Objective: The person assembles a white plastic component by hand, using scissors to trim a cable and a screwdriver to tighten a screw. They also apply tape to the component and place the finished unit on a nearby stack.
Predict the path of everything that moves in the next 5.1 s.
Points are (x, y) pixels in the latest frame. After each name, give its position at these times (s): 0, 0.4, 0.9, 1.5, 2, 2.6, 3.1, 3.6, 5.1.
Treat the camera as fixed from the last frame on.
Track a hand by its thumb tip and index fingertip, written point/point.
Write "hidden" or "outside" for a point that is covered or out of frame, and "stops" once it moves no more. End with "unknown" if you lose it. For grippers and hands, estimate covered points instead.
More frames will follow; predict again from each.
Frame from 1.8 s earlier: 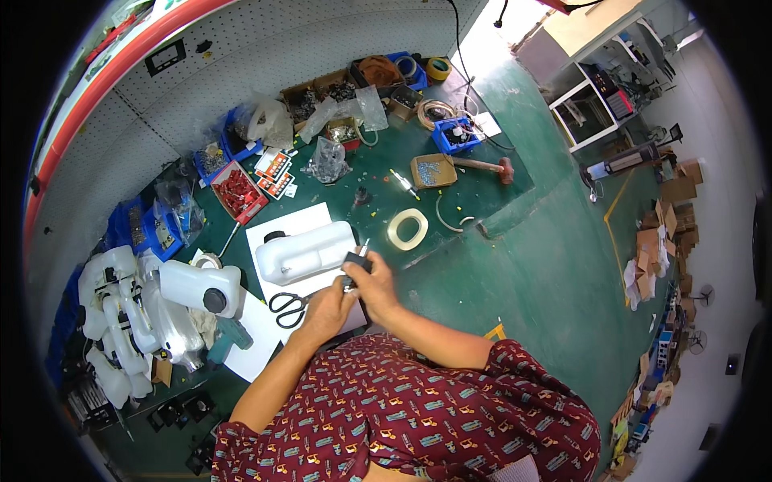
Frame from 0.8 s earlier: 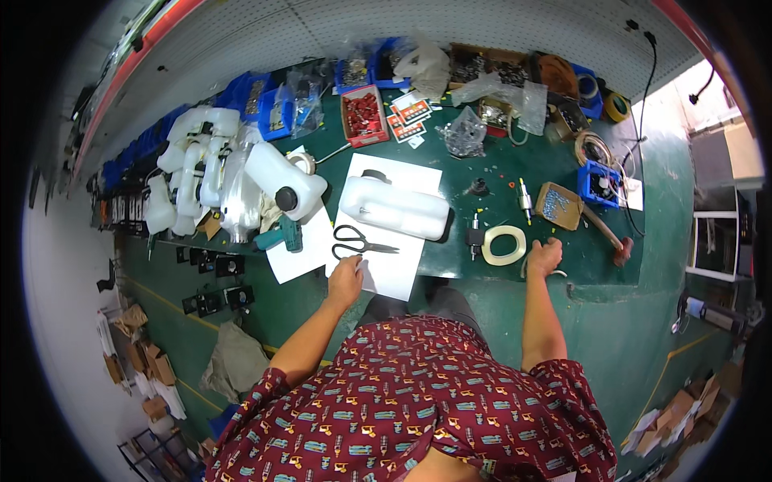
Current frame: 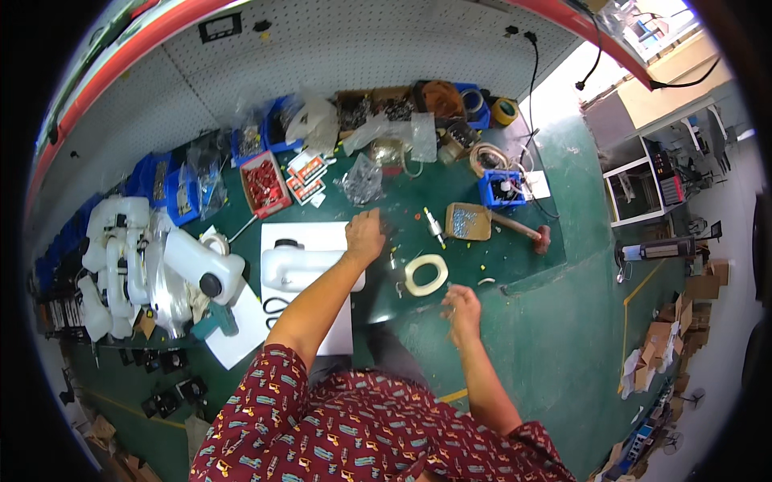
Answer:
clear flexible tube: (444, 308) (446, 317) (420, 312) (429, 322) (431, 323) (433, 304) (346, 322) (330, 321) (326, 322)
small amber bottle with dark nozzle: (384, 225) (379, 220) (356, 271) (349, 277) (353, 279) (377, 220) stops
left hand: (382, 237)/(378, 212) (386, 231)/(380, 216) (355, 289)/(352, 260) (339, 289)/(342, 262) (347, 291)/(348, 266) (373, 230)/(375, 211) (281, 250)/(277, 232) (287, 254)/(283, 243) (290, 257)/(284, 246)
right hand: (454, 295)/(452, 287) (437, 283)/(432, 279) (388, 268)/(379, 261) (387, 275)/(379, 267) (392, 275)/(384, 269) (430, 299)/(425, 294) (322, 286)/(320, 282) (308, 284)/(308, 281) (306, 285)/(306, 284)

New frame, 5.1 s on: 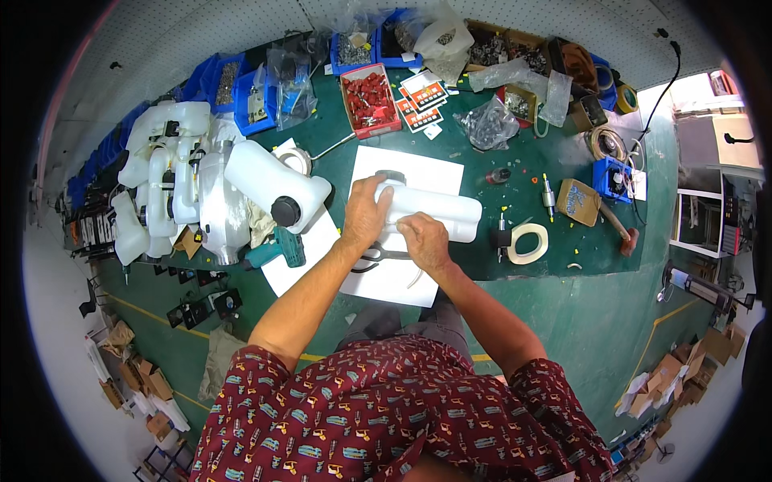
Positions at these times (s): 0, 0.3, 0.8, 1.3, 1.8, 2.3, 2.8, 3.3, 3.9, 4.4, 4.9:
small black pump with metal nozzles: (501, 239) (501, 239) (501, 239) (501, 239) (501, 239) (501, 239) (500, 235) (445, 228) stops
clear flexible tube: (419, 275) (417, 275) (418, 277) (423, 274) (414, 276) (418, 237) (414, 235) (415, 230) (420, 224) stops
black scissors: (376, 255) (376, 255) (376, 255) (376, 255) (376, 255) (376, 255) (376, 255) (376, 255) (376, 255) (379, 250) (383, 272)
left hand: (389, 191)/(382, 177) (389, 191)/(382, 177) (390, 192)/(383, 178) (388, 192)/(381, 177) (388, 195)/(380, 180) (366, 191)/(356, 169) (410, 246)/(414, 255) (424, 246)/(425, 251) (439, 226)/(444, 240) (376, 257)/(377, 240) (372, 290)/(364, 282)
right hand: (402, 227)/(401, 225) (401, 225)/(400, 224) (397, 228)/(397, 227) (401, 229)/(402, 228) (398, 231)/(400, 231) (435, 244)/(439, 231) (489, 237)/(510, 222) (449, 237)/(449, 214) (452, 244)/(447, 221) (450, 242)/(453, 235) (452, 241)/(456, 237)

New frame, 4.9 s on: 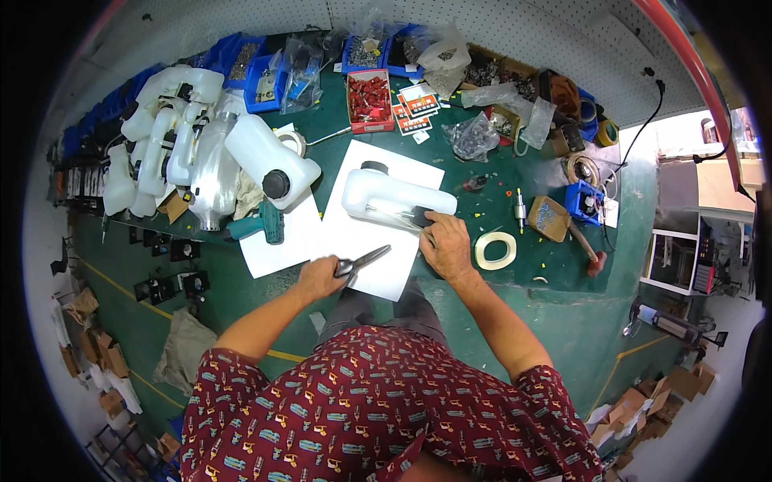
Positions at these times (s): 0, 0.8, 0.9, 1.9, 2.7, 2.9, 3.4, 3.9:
black scissors: (355, 264) (384, 262) (385, 262) (383, 249) (389, 233) (387, 235) (373, 255) (358, 238)
short clear tube offcut: hidden hidden hidden hidden hidden hidden (415, 212) (480, 212)
left hand: (342, 279)/(336, 271) (388, 282)/(389, 278) (388, 282)/(389, 277) (383, 268)/(385, 266) (390, 254)/(387, 249) (386, 256)/(383, 249) (363, 266)/(364, 253) (350, 253)/(352, 239)
right hand: (425, 236)/(430, 232) (426, 236)/(430, 233) (426, 236)/(430, 233) (408, 226)/(416, 224) (417, 225)/(419, 222) (416, 225)/(418, 223) (421, 215)/(423, 215) (478, 217)/(484, 211)

